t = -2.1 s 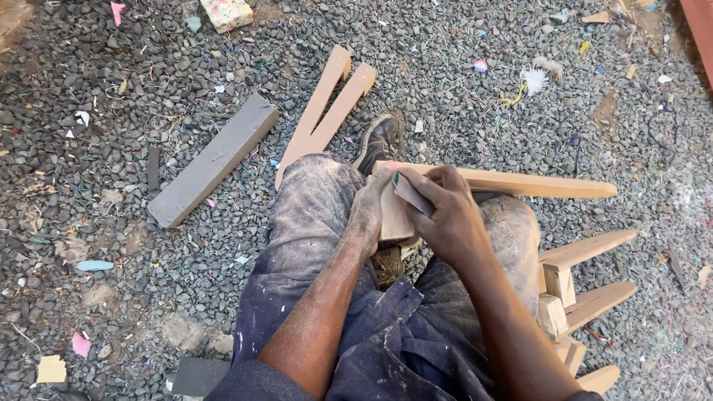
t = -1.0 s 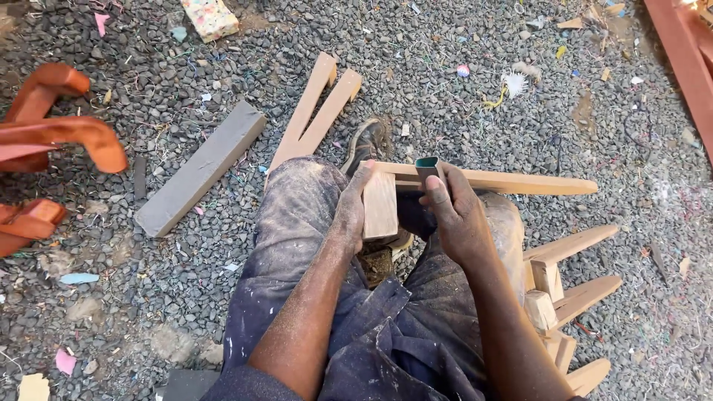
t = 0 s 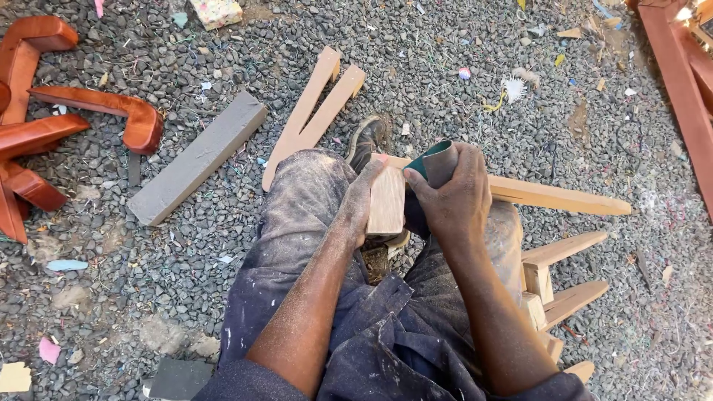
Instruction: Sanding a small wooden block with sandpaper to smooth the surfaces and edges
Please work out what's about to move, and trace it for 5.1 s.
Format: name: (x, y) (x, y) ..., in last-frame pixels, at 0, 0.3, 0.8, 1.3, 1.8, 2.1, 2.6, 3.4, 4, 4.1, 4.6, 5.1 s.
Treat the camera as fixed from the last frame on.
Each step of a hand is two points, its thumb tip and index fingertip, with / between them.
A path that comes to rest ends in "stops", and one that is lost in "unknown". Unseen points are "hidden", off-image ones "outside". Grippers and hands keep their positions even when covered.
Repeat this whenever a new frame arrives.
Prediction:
pale wooden block with long forked arm: (501, 189) (498, 190) (495, 189) (497, 191) (505, 200) (506, 199) (498, 197) (511, 200) (490, 197) (491, 197) (496, 204) (497, 202)
folded green-backed sandpaper: (436, 163) (429, 161) (419, 157) (425, 158) (430, 161) (433, 162) (415, 154) (431, 177) (406, 192) (386, 206) (402, 190) (386, 197)
left hand: (382, 160)/(387, 174) (381, 161)/(387, 178) (382, 162)/(387, 178) (380, 160)/(385, 176) (382, 155)/(389, 176) (384, 156)/(388, 177) (382, 156)/(387, 176) (377, 156)/(388, 178) (366, 138)/(392, 169) (379, 140)/(391, 173) (368, 143)/(389, 179) (368, 149)/(386, 179)
right hand: (405, 173)/(449, 151) (402, 170)/(441, 146) (391, 170)/(429, 139) (399, 173)/(437, 140) (401, 174)/(443, 142) (407, 175)/(445, 148) (393, 173)/(426, 137) (416, 194)/(445, 159) (388, 200)/(421, 165) (378, 213)/(391, 178) (392, 195)/(407, 155) (382, 205)/(387, 169)

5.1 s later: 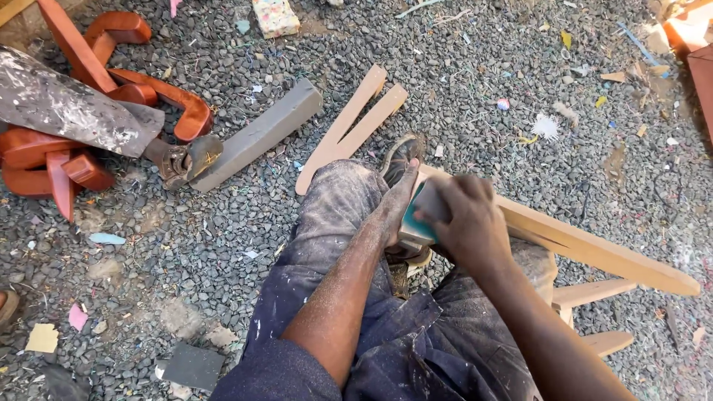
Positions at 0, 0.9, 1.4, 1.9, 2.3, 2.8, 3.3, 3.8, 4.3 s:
folded green-backed sandpaper: (426, 208) (404, 252) (414, 254) (440, 213) (430, 210) (442, 195) (455, 182) (439, 190) (444, 216)
left hand: (411, 160)/(425, 191) (404, 161)/(413, 182) (408, 161)/(418, 184) (409, 158)/(425, 188) (409, 164)/(429, 192) (403, 170)/(430, 195) (411, 164)/(427, 194) stops
right hand: (421, 215)/(430, 180) (411, 279)/(406, 235) (412, 269)/(407, 231) (430, 231)/(450, 187) (413, 220)/(439, 185) (426, 210)/(459, 176) (438, 193)/(474, 157) (423, 209)/(455, 168) (423, 231)/(459, 195)

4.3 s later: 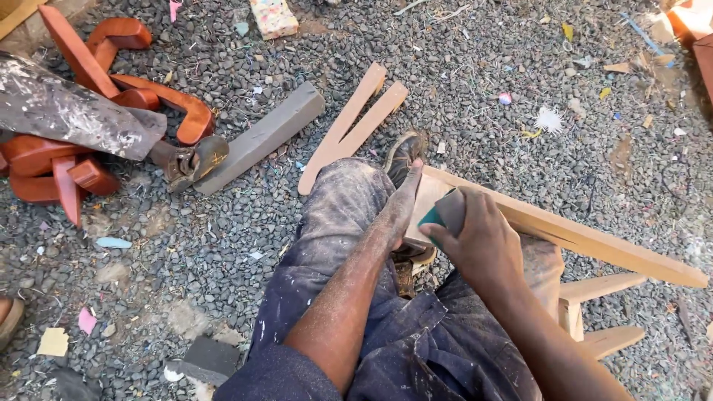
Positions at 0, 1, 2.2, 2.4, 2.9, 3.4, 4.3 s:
pale wooden block with long forked arm: (539, 223) (540, 217) (538, 225) (555, 251) (534, 215) (536, 216) (553, 225)
folded green-backed sandpaper: (446, 214) (449, 254) (445, 239) (452, 226) (436, 234) (446, 228) (454, 217)
left hand: (412, 160)/(424, 192) (429, 159)/(436, 187) (424, 165)/(433, 183) (429, 169)/(441, 190) (416, 170)/(427, 169) (425, 164)/(433, 180) (432, 180)/(430, 184)
right hand: (425, 229)/(461, 193) (457, 229)/(471, 230) (421, 238)/(451, 217) (426, 218)/(460, 203) (415, 252)/(443, 211) (423, 233)/(448, 196) (440, 223)/(463, 192)

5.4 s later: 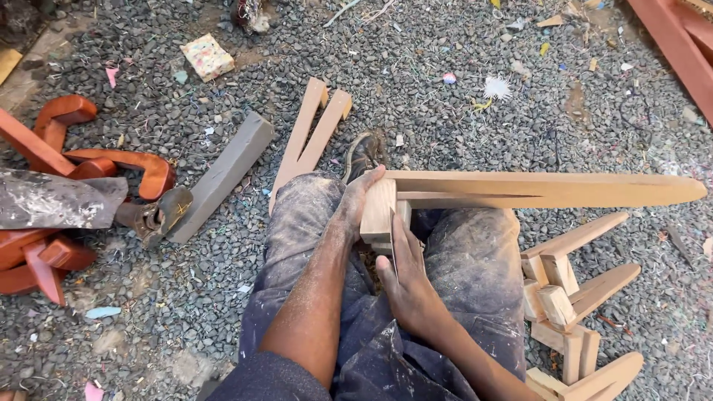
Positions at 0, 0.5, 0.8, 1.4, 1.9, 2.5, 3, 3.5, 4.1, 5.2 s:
pale wooden block with long forked arm: (518, 189) (521, 194) (521, 186) (506, 177) (496, 168) (501, 143) (527, 180) (529, 190) (529, 215) (519, 224)
folded green-backed sandpaper: (393, 245) (395, 224) (389, 237) (397, 202) (394, 223) (421, 240) (467, 265) (471, 253) (505, 245) (459, 265)
left hand: (376, 171)/(384, 179) (380, 169)/(387, 180) (376, 166)/(386, 172) (365, 161)/(383, 168) (365, 152)/(382, 161) (356, 146)/(376, 149) (399, 146)/(413, 152) (420, 154)/(423, 164) (430, 160)/(427, 171) (431, 165)/(431, 183)
right hand: (379, 256)/(395, 213) (387, 230)/(399, 194) (375, 251)/(392, 208) (382, 210)/(400, 171) (386, 237)/(393, 193) (402, 266)/(407, 204) (490, 293)/(458, 219) (487, 257)/(478, 202) (532, 231)/(502, 194) (450, 261)/(447, 233)

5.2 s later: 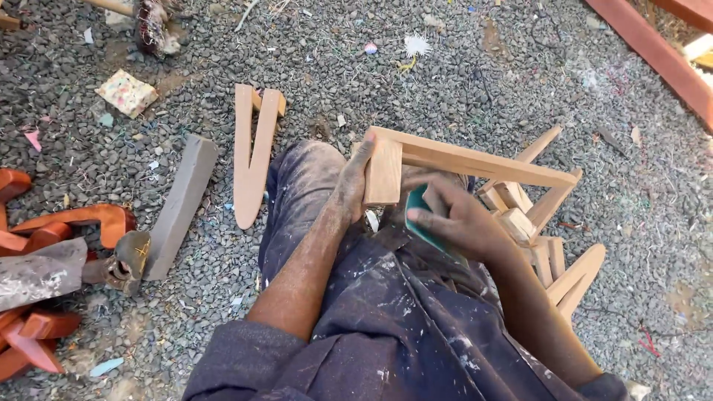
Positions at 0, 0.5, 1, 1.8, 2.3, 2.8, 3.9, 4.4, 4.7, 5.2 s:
folded green-backed sandpaper: (421, 217) (398, 172) (404, 158) (394, 184) (412, 180) (407, 159) (414, 138) (412, 142) (408, 149) (390, 160)
right hand: (409, 216)/(404, 191) (374, 177)/(408, 157) (378, 153)/(418, 136) (379, 199)/(386, 163) (384, 180)/(424, 163) (384, 156)/(420, 139) (396, 142)/(421, 115) (392, 147)/(418, 123) (390, 149)/(417, 129) (371, 157)/(406, 137)

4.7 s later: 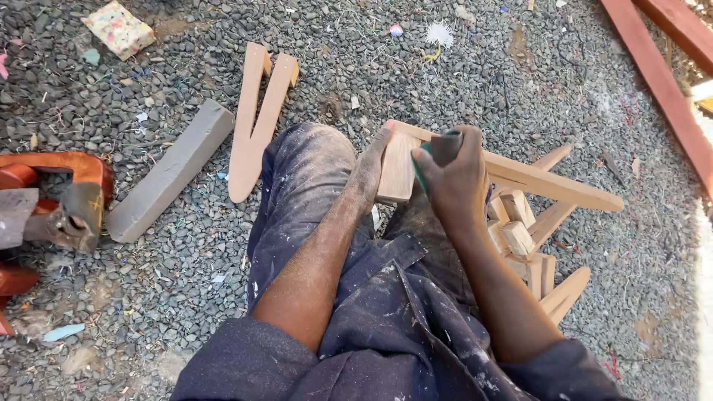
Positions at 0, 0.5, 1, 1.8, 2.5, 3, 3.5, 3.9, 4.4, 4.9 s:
pale wooden block with long forked arm: (501, 169) (501, 171) (490, 168) (491, 173) (492, 175) (499, 179) (501, 178) (508, 188) (500, 179) (499, 175)
folded green-backed sandpaper: (439, 151) (416, 159) (405, 180) (412, 185) (406, 188) (421, 156) (415, 184) (424, 160) (404, 175) (398, 193)
left hand: (396, 121)/(403, 146) (391, 125)/(402, 148) (378, 132)/(395, 136) (383, 123)/(397, 152) (378, 124)/(396, 152) (396, 129)/(410, 156) (396, 126)/(408, 152) (395, 132)/(412, 161) (384, 123)/(403, 148) (379, 124)/(401, 149)
right hand: (420, 148)/(451, 132) (398, 153)/(437, 139) (385, 175)/(426, 159) (384, 179)/(428, 167) (380, 190)/(426, 173) (396, 162)/(441, 142) (388, 190)/(431, 167) (398, 165)/(435, 148) (393, 191)/(404, 157) (394, 213)/(394, 174)

